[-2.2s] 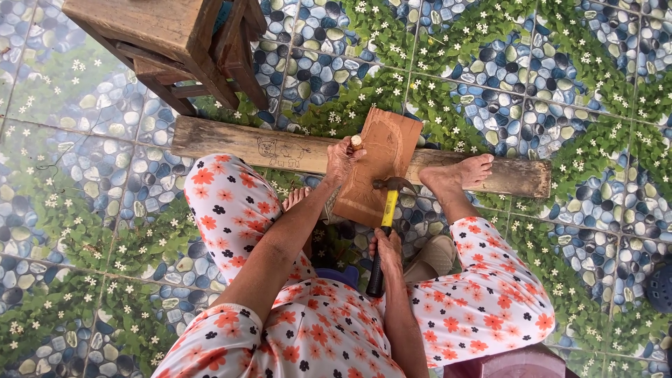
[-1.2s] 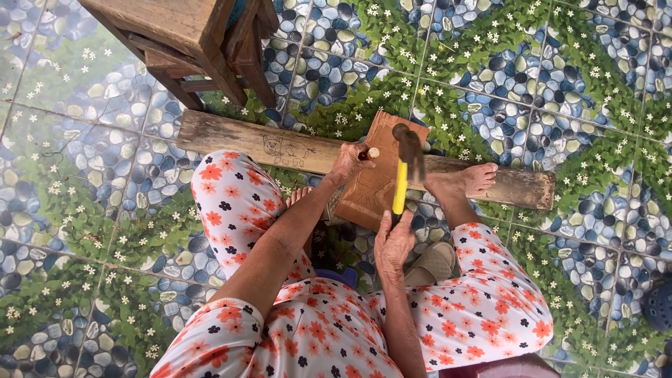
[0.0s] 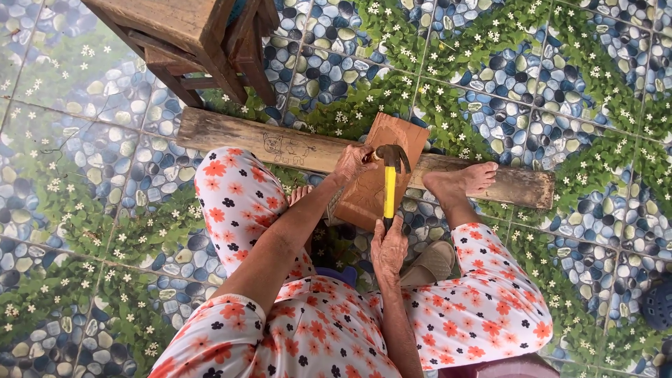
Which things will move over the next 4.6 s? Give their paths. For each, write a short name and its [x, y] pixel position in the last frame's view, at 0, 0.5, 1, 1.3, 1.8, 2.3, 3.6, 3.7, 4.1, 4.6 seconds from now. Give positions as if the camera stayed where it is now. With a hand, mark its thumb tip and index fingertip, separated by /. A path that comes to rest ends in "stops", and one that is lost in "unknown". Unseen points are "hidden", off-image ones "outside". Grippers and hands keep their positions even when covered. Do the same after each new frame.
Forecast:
claw hammer with yellow and black handle: [390, 206] [423, 205] [392, 206] [390, 210] [389, 208] [395, 210] [393, 216] [392, 217] [388, 211] [387, 211]
wooden-handled chisel: [373, 156] [376, 155] [374, 156] [371, 158] [375, 156] [373, 157] [369, 151] [370, 152] [379, 172] [379, 161]
right hand: [380, 223]/[394, 217] [402, 220]/[408, 219] [382, 222]/[395, 217] [381, 227]/[389, 224] [383, 221]/[394, 221] [384, 222]/[393, 222] [380, 227]/[378, 235] [378, 229]/[377, 237] [376, 222]/[375, 229] [379, 220]/[378, 227]

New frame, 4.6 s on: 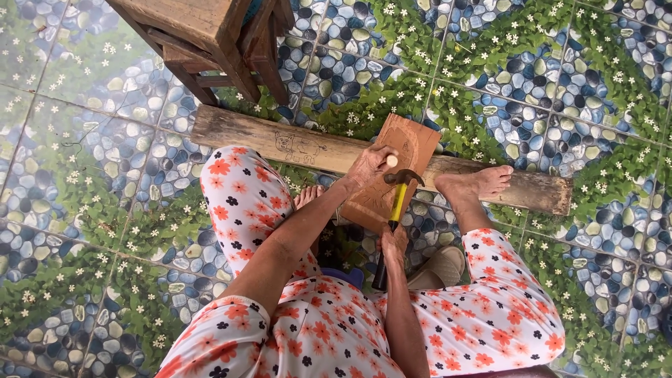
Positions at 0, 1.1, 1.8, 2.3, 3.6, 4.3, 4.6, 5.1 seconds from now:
claw hammer with yellow and black handle: [396, 213] [401, 214] [413, 217] [430, 215] [397, 213] [388, 214] stops
wooden-handled chisel: [390, 162] [358, 181] [355, 170] [362, 154] [353, 177] [355, 184] [356, 152] [358, 149]
short reddish-brown wooden board: [390, 174] [390, 175] [393, 169] [423, 137] [389, 164] [384, 173] stops
left hand: [392, 161]/[395, 154] [362, 192]/[352, 185] [370, 186]/[363, 172] [386, 172]/[381, 146] [369, 190]/[361, 175] [362, 193]/[358, 184] [367, 161]/[364, 160] [364, 159]/[364, 151]
right hand: [387, 222]/[386, 228] [386, 223]/[387, 230] [395, 224]/[394, 232] [404, 222]/[405, 224] [382, 223]/[382, 230] [376, 226]/[376, 233] stops

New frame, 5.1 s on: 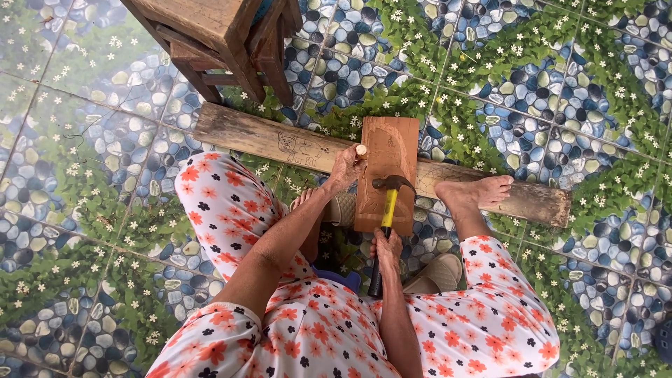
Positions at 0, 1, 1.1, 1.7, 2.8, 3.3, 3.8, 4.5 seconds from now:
claw hammer with yellow and black handle: [387, 218] [387, 218] [387, 218] [388, 217] [388, 219] [392, 220] stops
wooden-handled chisel: [360, 152] [365, 160] [365, 160] [366, 162] [371, 168] stops
left hand: [365, 162]/[366, 155] [369, 171]/[368, 157] [369, 171]/[368, 157] [369, 177]/[370, 166] [374, 177]/[374, 167] [370, 174]/[371, 164] [367, 172]/[370, 160] [374, 175]/[373, 166]
right hand: [376, 229]/[376, 235] [375, 229]/[376, 234] [375, 229]/[376, 234] [376, 229]/[377, 233] [379, 231]/[397, 226] stops

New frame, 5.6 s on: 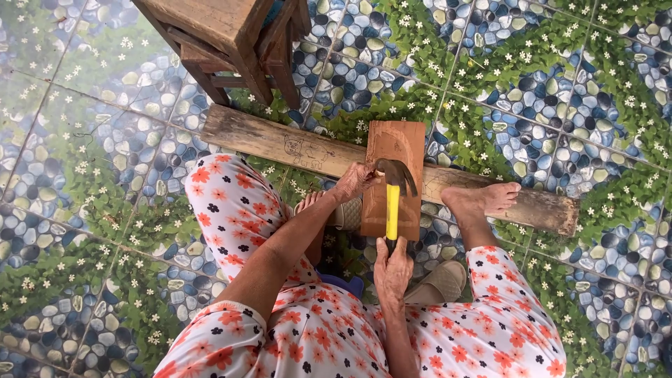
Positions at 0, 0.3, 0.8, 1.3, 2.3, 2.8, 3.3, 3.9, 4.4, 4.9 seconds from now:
claw hammer with yellow and black handle: [393, 226] [429, 236] [424, 223] [410, 215] [405, 226] [437, 225] [421, 216] [402, 271] [393, 243] [416, 232]
wooden-handled chisel: [373, 174] [381, 174] [382, 171] [381, 168] [381, 174] [379, 173] [378, 173] [380, 169] [377, 160] [366, 149]
short reddish-brown wooden board: [393, 180] [393, 180] [393, 180] [393, 180] [393, 180] [393, 180] [393, 180] [393, 180] [394, 159] [392, 157]
left hand: [380, 178]/[380, 172] [381, 181]/[377, 177] [383, 179]/[377, 176] [381, 177]/[376, 173] [380, 179]/[378, 175] [382, 180]/[375, 177] [381, 179]/[378, 173] [379, 161]/[374, 176] [381, 168]/[382, 158] [373, 159]/[373, 149]
right hand: [382, 238]/[398, 235] [403, 239]/[406, 238] [404, 235]/[415, 236] [396, 230]/[415, 227] [395, 232]/[414, 229] [413, 232]/[417, 238] [404, 227]/[402, 234] [398, 269]/[394, 273] [388, 248]/[383, 250] [402, 239]/[397, 243]

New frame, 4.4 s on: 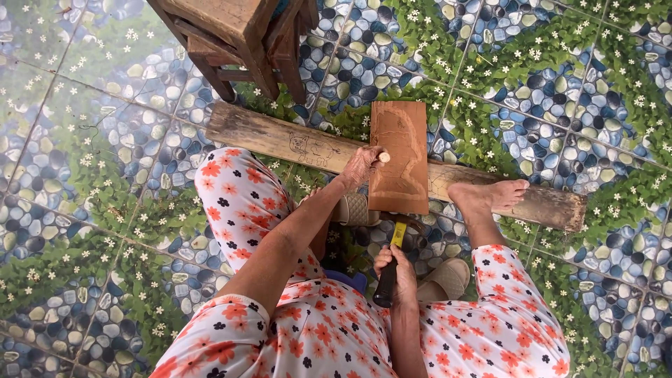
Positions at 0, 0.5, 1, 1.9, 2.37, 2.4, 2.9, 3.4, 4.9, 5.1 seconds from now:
claw hammer with yellow and black handle: [397, 242] [420, 231] [444, 130] [437, 127] [462, 139] [456, 146] [411, 197] [410, 199] [419, 191] [449, 211]
wooden-handled chisel: [382, 158] [371, 147] [370, 154] [369, 161] [375, 160] [374, 160] [377, 150] [379, 150] [384, 151] [384, 149]
left hand: [386, 166]/[387, 156] [377, 157]/[378, 147] [373, 160]/[376, 149] [368, 170]/[378, 159] [373, 168]/[379, 158] [373, 169]/[379, 159] [382, 165]/[381, 153] [382, 160]/[382, 148] stops
right hand: [392, 246]/[387, 248] [406, 237]/[401, 242] [435, 140]/[430, 140] [420, 144]/[425, 139] [433, 166]/[456, 155] [428, 173]/[450, 162] [395, 218]/[402, 211] [392, 222]/[392, 224] [398, 226]/[417, 215] [412, 217]/[426, 211]

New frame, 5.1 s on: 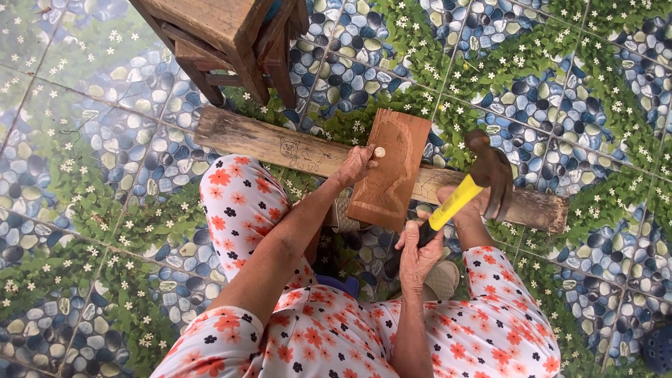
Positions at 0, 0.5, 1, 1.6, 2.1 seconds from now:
claw hammer with yellow and black handle: [443, 215] [423, 232] [422, 231] [416, 211] [410, 207]
right hand: [407, 221]/[421, 215] [399, 244]/[402, 241] [400, 243]/[402, 239] [394, 224]/[401, 214] [389, 225]/[395, 220]

